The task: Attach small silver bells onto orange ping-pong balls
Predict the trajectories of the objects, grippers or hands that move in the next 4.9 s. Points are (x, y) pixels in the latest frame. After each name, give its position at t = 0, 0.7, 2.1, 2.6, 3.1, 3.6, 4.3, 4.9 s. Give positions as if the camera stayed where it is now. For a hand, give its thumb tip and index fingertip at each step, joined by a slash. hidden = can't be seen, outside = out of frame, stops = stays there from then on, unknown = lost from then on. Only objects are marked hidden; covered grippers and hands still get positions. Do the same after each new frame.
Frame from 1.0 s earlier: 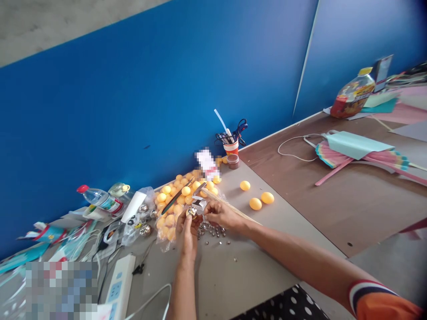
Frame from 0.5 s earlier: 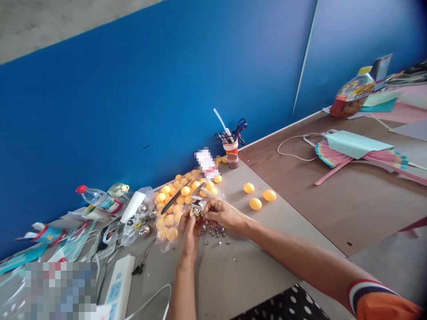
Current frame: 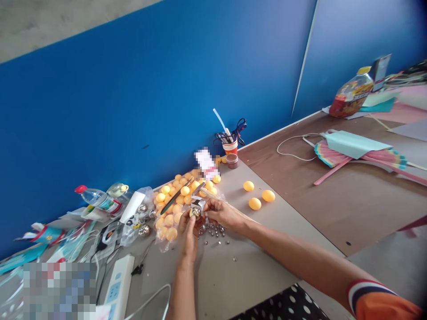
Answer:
right hand: (204, 216)/(205, 215) (202, 217)/(204, 216) (206, 217)/(204, 219) (208, 217)/(207, 219) (207, 218)/(207, 221) (209, 216)/(209, 217) (209, 219)/(206, 219) (212, 233)/(211, 235)

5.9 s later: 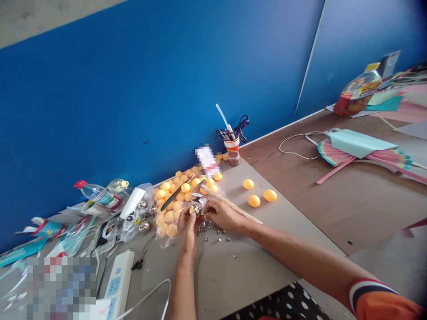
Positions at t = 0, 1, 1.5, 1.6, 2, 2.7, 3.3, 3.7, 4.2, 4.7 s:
left hand: (195, 211)/(193, 207) (198, 213)/(197, 208) (200, 213)/(197, 208) (200, 213)/(198, 209) (200, 214)/(198, 209) (201, 214)/(199, 209) (203, 214)/(199, 208) (202, 214)/(199, 208) (193, 212)/(192, 207) (194, 213)/(192, 205)
right hand: (209, 216)/(206, 217) (205, 214)/(205, 215) (205, 214)/(206, 216) (205, 215)/(206, 216) (207, 214)/(206, 216) (203, 214)/(205, 216) (204, 214)/(208, 214) (203, 210)/(209, 211) (208, 200)/(213, 204) (205, 210)/(206, 209)

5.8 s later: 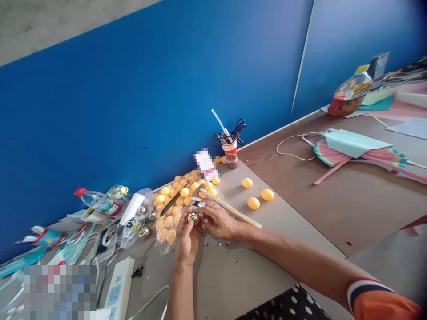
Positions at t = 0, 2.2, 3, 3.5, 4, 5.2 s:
left hand: (193, 218)/(191, 209) (182, 216)/(187, 213) (190, 216)/(189, 207) (194, 215)/(197, 213) (196, 215)/(199, 213) (199, 216)/(200, 215)
right hand: (206, 225)/(195, 213) (209, 221)/(208, 225) (206, 218)/(202, 219) (203, 221)/(202, 221) (206, 220)/(201, 220) (207, 219)/(206, 218)

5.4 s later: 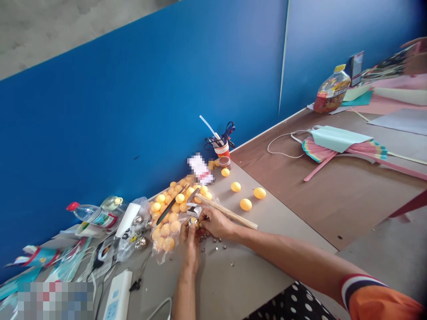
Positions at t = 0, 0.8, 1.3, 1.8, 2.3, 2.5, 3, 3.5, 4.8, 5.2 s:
left hand: (195, 223)/(196, 221) (183, 222)/(186, 222) (184, 222)/(186, 221) (184, 223)/(186, 221) (186, 222)/(188, 221) (187, 222)/(190, 220) (191, 223)/(194, 221) (193, 223)/(195, 220) stops
right hand: (203, 225)/(202, 225) (210, 239)/(206, 238) (210, 234)/(209, 235) (206, 225)/(206, 229) (198, 222)/(203, 224) (196, 223)/(198, 223) (197, 225)/(198, 226) (199, 225)/(200, 223) (201, 225)/(203, 224) (204, 225)/(203, 224)

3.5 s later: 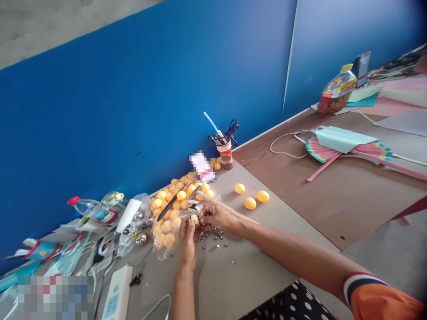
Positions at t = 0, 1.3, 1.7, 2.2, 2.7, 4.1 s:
orange ping-pong ball covered in silver bells: (193, 220) (195, 220) (196, 221) (188, 219) (189, 219) (185, 222)
left hand: (195, 220)/(196, 217) (197, 220)/(198, 219) (198, 220)/(198, 218) (185, 220)/(189, 219) (186, 219)/(189, 218) (178, 218)/(187, 219)
right hand: (201, 222)/(201, 220) (203, 221)/(205, 221) (206, 222)/(204, 220) (207, 234)/(204, 232) (209, 234)/(208, 233) (205, 220)/(204, 222)

